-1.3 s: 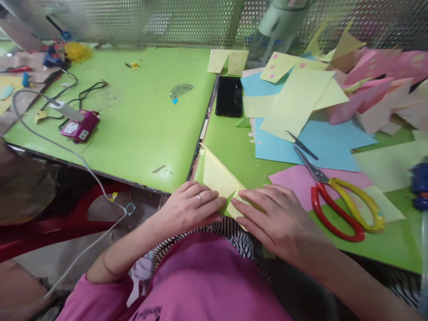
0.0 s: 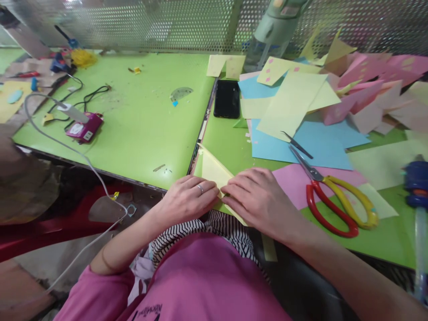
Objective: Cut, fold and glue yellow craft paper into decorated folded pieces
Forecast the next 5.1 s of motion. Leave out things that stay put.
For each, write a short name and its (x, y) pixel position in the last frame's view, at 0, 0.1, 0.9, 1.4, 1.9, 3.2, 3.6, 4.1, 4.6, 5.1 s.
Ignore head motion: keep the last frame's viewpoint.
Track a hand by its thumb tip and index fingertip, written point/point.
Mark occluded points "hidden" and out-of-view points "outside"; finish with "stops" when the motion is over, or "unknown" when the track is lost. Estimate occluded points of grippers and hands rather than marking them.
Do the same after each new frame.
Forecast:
left hand: (217, 194)/(216, 191) (218, 196)/(216, 191) (215, 197)/(216, 197) (216, 191)/(214, 193) (214, 186)/(213, 190) (217, 195)/(214, 200) (215, 194)/(213, 198) (204, 193)/(212, 191) (204, 205)/(217, 194) (202, 202)/(213, 192)
right hand: (222, 194)/(223, 191) (222, 193)/(222, 191) (226, 192)/(223, 193) (233, 186)/(229, 186) (232, 187)/(231, 188) (223, 190)/(222, 196) stops

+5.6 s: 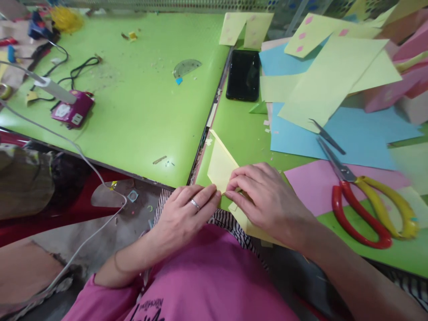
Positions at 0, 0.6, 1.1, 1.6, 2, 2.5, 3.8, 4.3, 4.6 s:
folded yellow paper with pointed ends: (227, 179) (226, 178) (226, 179) (228, 181) (236, 186) (236, 188) (242, 189) stops
left hand: (208, 204)/(221, 194) (208, 206)/(221, 196) (207, 206)/(223, 197) (211, 208)/(225, 196) (210, 206)/(224, 194) (211, 206)/(231, 194) (210, 205)/(227, 193) stops
right hand: (226, 189)/(228, 192) (226, 187)/(229, 192) (227, 186)/(229, 191) (231, 186)/(230, 190) (239, 184)/(238, 187) (238, 182)/(239, 187) (251, 202)/(243, 191) (246, 204)/(240, 189) (240, 186)/(242, 186)

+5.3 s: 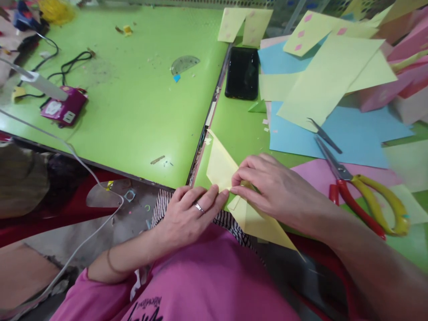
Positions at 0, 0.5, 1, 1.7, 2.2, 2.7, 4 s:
folded yellow paper with pointed ends: (238, 193) (240, 188) (242, 195) (250, 206) (284, 148) (283, 145) (294, 180)
left hand: (210, 204)/(227, 192) (210, 206)/(223, 192) (208, 205)/(220, 194) (216, 210)/(232, 202) (256, 149)/(246, 147) (258, 161)/(242, 144) (218, 166)/(226, 148)
right hand: (231, 184)/(235, 187) (234, 182)/(235, 183) (240, 180)/(237, 179) (293, 224)/(286, 204) (373, 196)/(332, 153) unknown

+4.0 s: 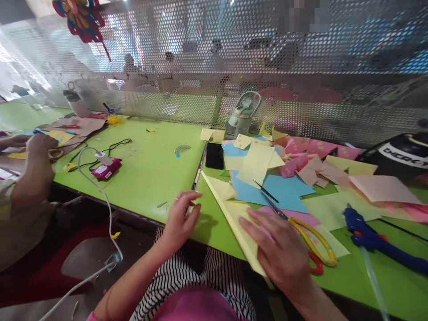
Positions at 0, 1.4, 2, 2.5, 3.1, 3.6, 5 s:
folded yellow paper with pointed ends: (231, 210) (227, 227) (227, 224) (227, 227) (227, 224) stops
left hand: (198, 205)/(202, 196) (220, 254)/(225, 247) (226, 245)/(224, 245) (218, 254)/(225, 252) (223, 241)/(219, 246) (222, 238)/(224, 240) (225, 241)/(226, 229)
right hand: (254, 234)/(238, 219) (238, 253)/(234, 244) (242, 248)/(240, 241) (249, 250)/(243, 251) (246, 249)/(246, 253) (247, 251)/(241, 249) (251, 255)/(237, 247)

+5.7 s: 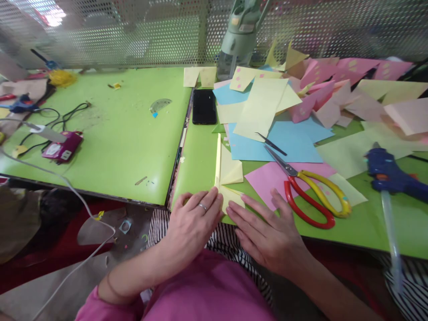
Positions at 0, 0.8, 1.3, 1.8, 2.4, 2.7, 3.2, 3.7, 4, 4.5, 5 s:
folded yellow paper with pointed ends: (229, 187) (240, 175) (232, 165) (226, 166) (227, 165) (207, 180) (185, 203) (220, 176) (212, 182) stops
left hand: (221, 209)/(222, 196) (233, 168)/(237, 154) (232, 155)/(233, 155) (196, 130)/(200, 132) (202, 151)/(200, 155) (205, 139)/(199, 141) (216, 183)/(235, 159) (200, 191)/(210, 182) (196, 208)/(209, 199) (195, 215)/(200, 205) (193, 217)/(199, 208)
right hand: (236, 224)/(223, 213) (268, 182)/(262, 175) (274, 176)/(276, 161) (297, 174)/(302, 153) (238, 163)/(245, 160) (288, 176)/(274, 124) (243, 166)/(227, 162) (259, 219)/(252, 209) (236, 219)/(221, 210) (229, 213)/(219, 211) (224, 207)/(222, 207)

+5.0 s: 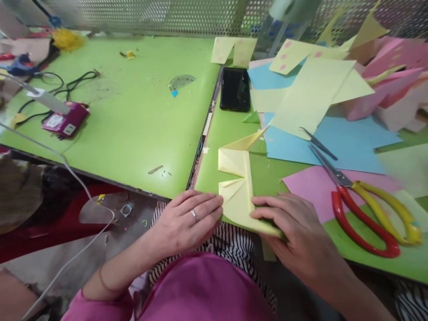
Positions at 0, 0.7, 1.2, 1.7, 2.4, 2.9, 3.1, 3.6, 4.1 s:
folded yellow paper with pointed ends: (239, 181) (238, 178) (236, 176) (248, 187) (248, 184) (246, 179) stops
left hand: (215, 220)/(224, 212) (216, 228)/(222, 216) (218, 233)/(232, 212) (223, 222)/(230, 218) (226, 219)/(228, 210) (228, 214)/(226, 206) (228, 212)/(226, 203) (234, 205)/(226, 207) (231, 199)/(224, 203)
right hand: (258, 217)/(254, 215) (253, 205)/(263, 210) (255, 211)/(258, 212) (265, 230)/(255, 225) (256, 223)/(256, 220) (253, 211)/(261, 217) (251, 203)/(261, 210) (251, 213)/(255, 212) (250, 207)/(257, 211)

